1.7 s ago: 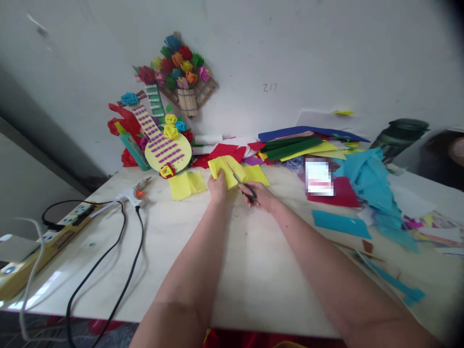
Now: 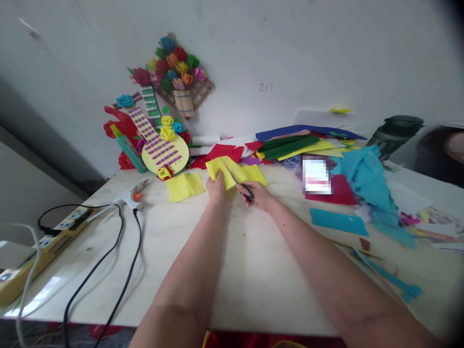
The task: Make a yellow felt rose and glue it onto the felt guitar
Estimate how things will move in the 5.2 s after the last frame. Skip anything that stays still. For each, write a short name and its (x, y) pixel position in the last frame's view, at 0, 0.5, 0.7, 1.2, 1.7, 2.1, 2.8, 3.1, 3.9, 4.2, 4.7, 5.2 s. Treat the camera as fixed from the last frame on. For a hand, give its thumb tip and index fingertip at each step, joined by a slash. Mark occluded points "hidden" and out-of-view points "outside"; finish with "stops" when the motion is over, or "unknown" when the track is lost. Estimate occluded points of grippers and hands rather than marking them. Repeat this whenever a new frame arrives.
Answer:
right hand: (237, 187)/(241, 192) (237, 186)/(240, 193) (233, 190)/(241, 195) (236, 195)/(241, 173) (239, 186)/(237, 175) (239, 188)/(238, 176) (240, 183)/(241, 189) (237, 185)/(241, 190) (236, 184)/(242, 192) (236, 184)/(242, 192) (237, 183)/(242, 192) (238, 182)/(241, 186)

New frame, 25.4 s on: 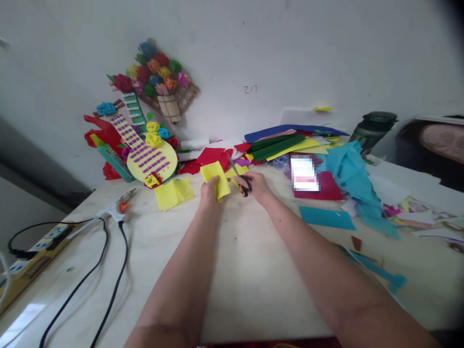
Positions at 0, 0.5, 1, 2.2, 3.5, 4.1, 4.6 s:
black-handled scissors: (240, 178) (236, 186) (238, 194) stops
yellow felt square: (216, 180) (213, 178) (220, 179) (230, 176) stops
left hand: (219, 176)/(220, 175) (218, 175)/(216, 174) (224, 176)/(223, 175) (211, 173)/(214, 180) (224, 185)/(216, 185) (218, 176)/(216, 184) (217, 174)/(215, 184)
right hand: (235, 179)/(239, 183) (237, 191)/(241, 190) (235, 177)/(235, 187) (248, 174)/(248, 179) (251, 173)/(250, 179) stops

